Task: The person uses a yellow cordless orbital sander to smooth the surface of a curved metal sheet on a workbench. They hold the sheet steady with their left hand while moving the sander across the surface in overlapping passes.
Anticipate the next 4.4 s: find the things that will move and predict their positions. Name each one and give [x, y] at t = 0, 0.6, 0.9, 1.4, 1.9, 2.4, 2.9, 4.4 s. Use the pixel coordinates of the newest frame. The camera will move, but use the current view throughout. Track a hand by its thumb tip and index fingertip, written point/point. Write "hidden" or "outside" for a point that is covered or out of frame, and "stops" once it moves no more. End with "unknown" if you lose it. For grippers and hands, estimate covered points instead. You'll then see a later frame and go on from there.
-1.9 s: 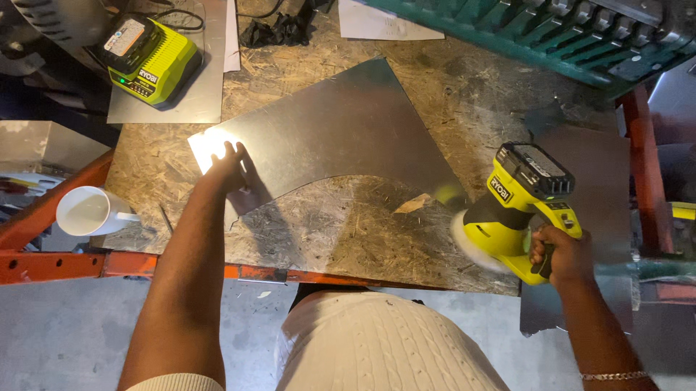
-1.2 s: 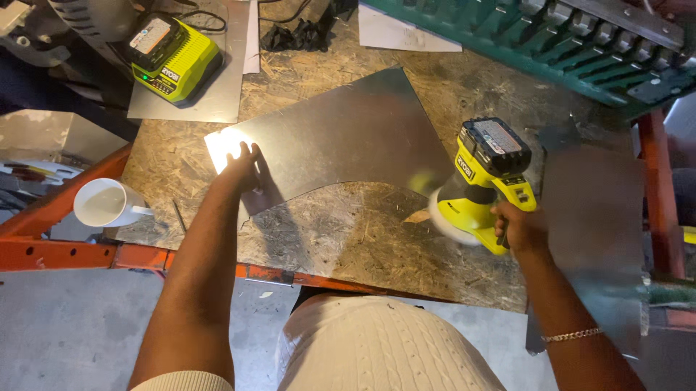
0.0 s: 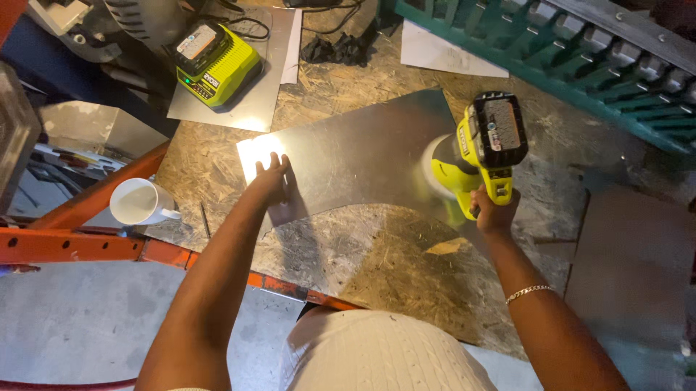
yellow cordless orbital sander: [476, 155] [458, 96] [433, 93] [405, 90] [444, 108] [490, 129] [490, 166] [446, 142]
right hand: [472, 188]/[477, 195] [448, 128]/[454, 135] [426, 129]/[434, 133] [402, 127]/[407, 130] [437, 143]/[443, 148] [477, 161]/[483, 171] [477, 201]/[482, 212] [439, 178]/[445, 189]

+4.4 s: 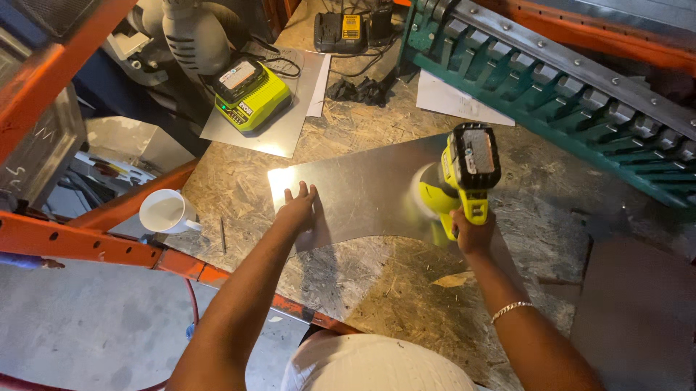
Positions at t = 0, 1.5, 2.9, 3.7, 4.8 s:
yellow cordless orbital sander: [459, 178] [414, 147] [463, 218] [395, 192] [348, 163]
left hand: [306, 230]/[313, 189] [305, 224]/[313, 188] [308, 230]/[301, 192] [308, 229]/[302, 192] [305, 232]/[283, 184]
right hand: [451, 211]/[456, 222] [400, 177]/[404, 185] [440, 246]/[445, 253] [383, 225]/[389, 231] [341, 195]/[348, 202]

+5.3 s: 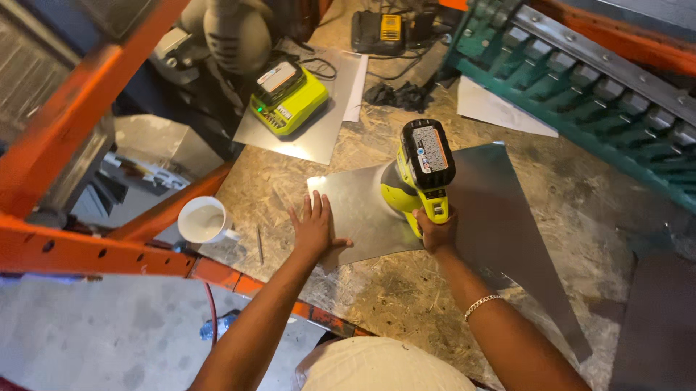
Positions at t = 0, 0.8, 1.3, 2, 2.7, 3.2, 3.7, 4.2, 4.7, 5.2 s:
yellow cordless orbital sander: [418, 176] [525, 170] [497, 159] [407, 164] [335, 174] [342, 178] [394, 166] [463, 155] [515, 155] [527, 168]
left hand: [349, 245]/[326, 197] [335, 241]/[328, 195] [328, 244]/[328, 198] [326, 236]/[326, 226] [338, 264]/[337, 246] [344, 267]/[339, 245] [347, 266]/[340, 246] [349, 262]/[340, 245] [361, 267]/[339, 245] [365, 267]/[340, 244]
right hand: [415, 209]/[420, 218] [502, 201]/[506, 213] [478, 190]/[483, 200] [401, 200]/[405, 204] [340, 214]/[356, 211] [349, 221]/[360, 219] [394, 202]/[399, 203] [453, 190]/[459, 198] [502, 182]/[507, 189] [507, 194]/[509, 205]

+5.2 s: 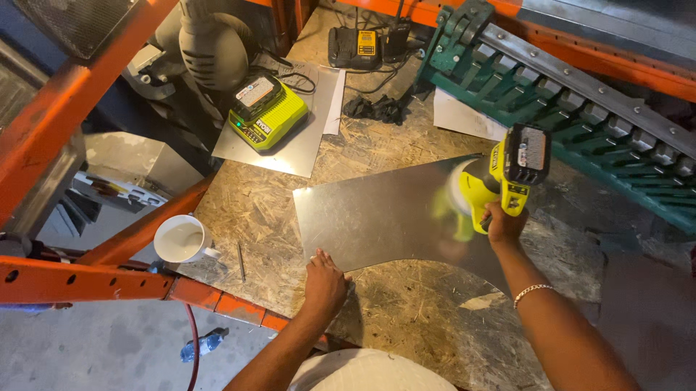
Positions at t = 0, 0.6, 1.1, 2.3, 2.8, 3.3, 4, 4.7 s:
yellow cordless orbital sander: [503, 176] [462, 177] [416, 178] [330, 191] [326, 203] [359, 195] [422, 185] [492, 184]
left hand: [352, 279]/[326, 256] [352, 278]/[326, 256] [351, 279]/[326, 256] [367, 299]/[337, 267] [365, 302]/[337, 265] [361, 299]/[338, 265] stops
right hand: [486, 202]/[489, 212] [447, 210]/[451, 219] [409, 214]/[414, 218] [336, 234]/[342, 229] [335, 245]/[341, 239] [362, 235]/[367, 234] [419, 222]/[428, 230] [481, 212]/[486, 218]

